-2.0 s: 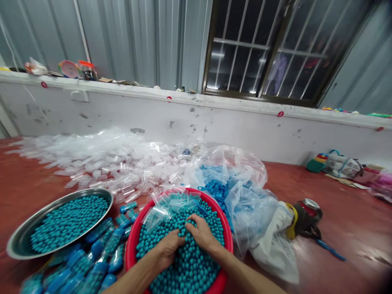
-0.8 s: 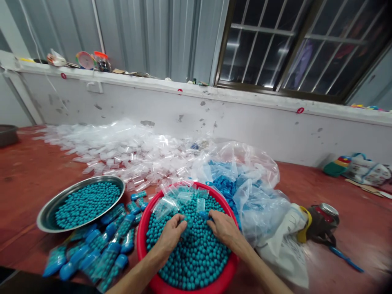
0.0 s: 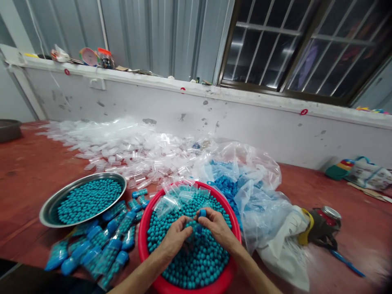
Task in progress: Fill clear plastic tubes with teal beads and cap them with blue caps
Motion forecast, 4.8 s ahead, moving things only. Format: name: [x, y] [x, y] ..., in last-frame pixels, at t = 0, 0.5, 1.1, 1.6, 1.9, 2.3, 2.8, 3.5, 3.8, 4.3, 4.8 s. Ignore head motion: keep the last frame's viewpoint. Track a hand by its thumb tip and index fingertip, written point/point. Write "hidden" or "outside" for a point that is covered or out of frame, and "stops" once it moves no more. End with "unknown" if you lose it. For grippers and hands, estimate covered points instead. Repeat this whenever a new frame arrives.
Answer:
clear plastic tube: [190, 232] [187, 230] [189, 235] [189, 236] [186, 235] [189, 238] [190, 240] hidden hidden hidden hidden
blue cap: [202, 214] [201, 217] [195, 223] [191, 223] [189, 223] [192, 227] [190, 223] hidden hidden hidden hidden
clear plastic tube: hidden hidden hidden hidden hidden hidden hidden hidden [200, 213] [195, 219] [188, 226]
left hand: [196, 228]/[195, 227] [192, 228]/[191, 228] [196, 229]/[192, 228] [195, 227]/[192, 214] [193, 225]/[191, 217] [195, 229]/[194, 219] [196, 225]/[197, 217] [123, 220]/[121, 205] [171, 221]/[174, 208] [185, 230]/[186, 230] [196, 225]/[196, 221]
right hand: [198, 217]/[195, 215] [205, 221]/[196, 213] [202, 222]/[199, 226] [197, 222]/[190, 228] [196, 227]/[191, 234] [198, 221]/[194, 212] [183, 248]/[189, 216] [206, 211]/[208, 198] [203, 214]/[201, 208] [206, 208]/[204, 206] [194, 213]/[191, 211]

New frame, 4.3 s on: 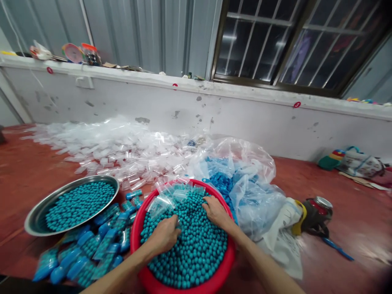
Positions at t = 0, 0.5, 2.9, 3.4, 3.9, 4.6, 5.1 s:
clear plastic tube: [190, 218] [183, 226] [186, 226] [186, 227] [185, 228] [185, 225] [180, 222]
left hand: [180, 230]/[181, 229] [191, 224]/[191, 220] [189, 224]/[187, 224] [189, 224]/[188, 224] [190, 221]/[188, 222] [189, 218]/[188, 216] [181, 216]/[182, 211]
right hand: [202, 206]/[199, 204] [188, 212]/[186, 210] unknown

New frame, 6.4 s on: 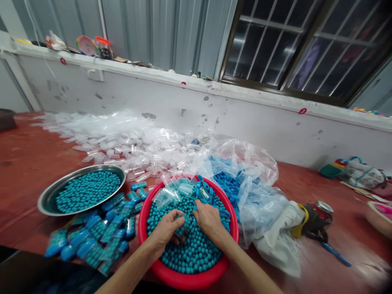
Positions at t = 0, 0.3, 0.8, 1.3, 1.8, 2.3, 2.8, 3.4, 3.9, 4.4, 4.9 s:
clear plastic tube: [180, 227] [180, 227] [180, 225] [183, 225] [185, 224] [184, 228] [185, 228] [184, 230] [183, 233] stops
blue cap: hidden hidden [185, 211] [188, 215] [191, 213] [189, 215] [190, 216] [189, 218] [189, 222] [189, 222] [192, 226]
left hand: [188, 216]/[185, 218] [188, 218]/[185, 217] [187, 218]/[185, 218] [189, 222]/[189, 210] [190, 221]/[191, 209] [190, 222]/[194, 215] [189, 220]/[191, 212] [191, 222]/[189, 209] [190, 226]/[190, 213] [191, 224]/[192, 213] [191, 228]/[193, 217]
right hand: [196, 212]/[196, 206] [191, 208]/[194, 207] [189, 211]/[183, 204] [192, 214]/[185, 215] [196, 217]/[189, 208] [199, 220]/[191, 214] [199, 222]/[190, 216] [198, 226]/[191, 218] [198, 229]/[190, 219] [199, 231]/[190, 221] [199, 232]/[191, 224]

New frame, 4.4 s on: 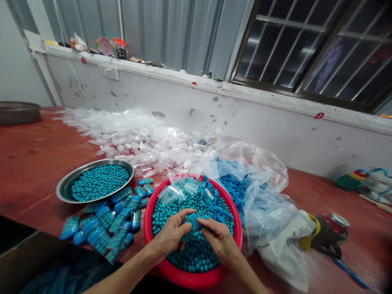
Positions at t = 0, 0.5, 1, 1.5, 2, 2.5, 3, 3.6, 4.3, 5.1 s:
clear plastic tube: hidden hidden hidden hidden hidden hidden [181, 192] [193, 215] [191, 219] [189, 216]
left hand: [195, 224]/[196, 213] [195, 227]/[197, 217] [194, 228]/[195, 218] [196, 223]/[198, 208] [196, 221]/[197, 216] [133, 204]/[134, 191] [175, 192]/[183, 191] [195, 223]/[197, 222] [199, 220]/[200, 218] [193, 211]/[194, 207]
right hand: [202, 231]/[194, 221] [203, 233]/[194, 224] [201, 228]/[199, 213] [184, 250]/[193, 210] [180, 244]/[188, 211] [189, 216]/[186, 205] [206, 219]/[202, 210] [200, 214]/[198, 214] [202, 212]/[198, 210] [201, 231]/[192, 227]

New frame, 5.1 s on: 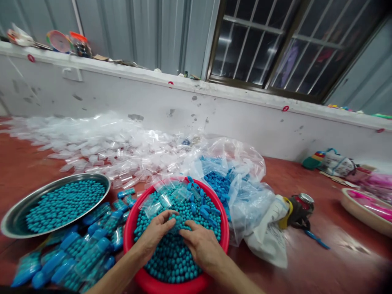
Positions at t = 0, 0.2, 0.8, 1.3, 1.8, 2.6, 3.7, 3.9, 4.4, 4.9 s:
clear plastic tube: [174, 224] [175, 223] [178, 228] [180, 231] [179, 235] [180, 235] hidden hidden hidden hidden
blue cap: hidden [204, 210] [185, 216] [184, 219] [181, 225] [181, 220] hidden hidden hidden hidden
clear plastic tube: hidden hidden hidden hidden hidden hidden [166, 200] [166, 199] [169, 224] [174, 227]
left hand: [178, 218]/[180, 213] [181, 219]/[181, 213] [185, 223]/[184, 221] [188, 224]/[185, 212] [186, 223]/[184, 219] [185, 227]/[185, 211] [118, 223]/[119, 208] [146, 222]/[151, 213] [174, 221]/[175, 220] [181, 230]/[185, 227]
right hand: [188, 237]/[179, 235] [202, 222]/[195, 217] [191, 219]/[186, 220] [189, 218]/[182, 216] [188, 232]/[176, 222] [174, 254]/[182, 212] [165, 213]/[166, 197] [167, 207]/[166, 199] [183, 227]/[180, 228] [182, 217]/[179, 218]

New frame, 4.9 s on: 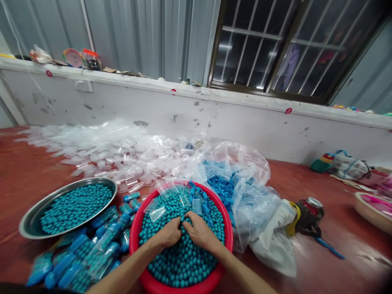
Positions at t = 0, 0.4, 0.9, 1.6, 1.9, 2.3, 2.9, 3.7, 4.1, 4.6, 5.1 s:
clear plastic tube: [177, 229] [181, 231] [173, 229] [179, 234] [179, 234] [179, 239] [180, 236] [180, 246] hidden hidden hidden
blue cap: hidden hidden [206, 209] [186, 223] [182, 222] [181, 227] [182, 225] [180, 228] hidden hidden hidden
clear plastic tube: hidden hidden hidden hidden hidden hidden [194, 215] [194, 215] [195, 218] [189, 218] [185, 224]
left hand: [184, 233]/[189, 230] [189, 230]/[189, 225] [179, 219]/[179, 219] [186, 228]/[185, 228] [186, 229]/[185, 219] [183, 228]/[183, 221] [184, 232]/[185, 217] [184, 232]/[188, 223] [129, 220]/[129, 207] [178, 229]/[190, 213] [174, 237]/[177, 233]
right hand: [186, 220]/[182, 221] [189, 222]/[184, 220] [207, 210]/[202, 203] [188, 223]/[180, 218] [188, 220]/[180, 217] [188, 233]/[177, 228] [184, 233]/[181, 216] [170, 257]/[179, 218] [193, 223]/[194, 208] [191, 224]/[187, 215] [191, 223]/[185, 223]

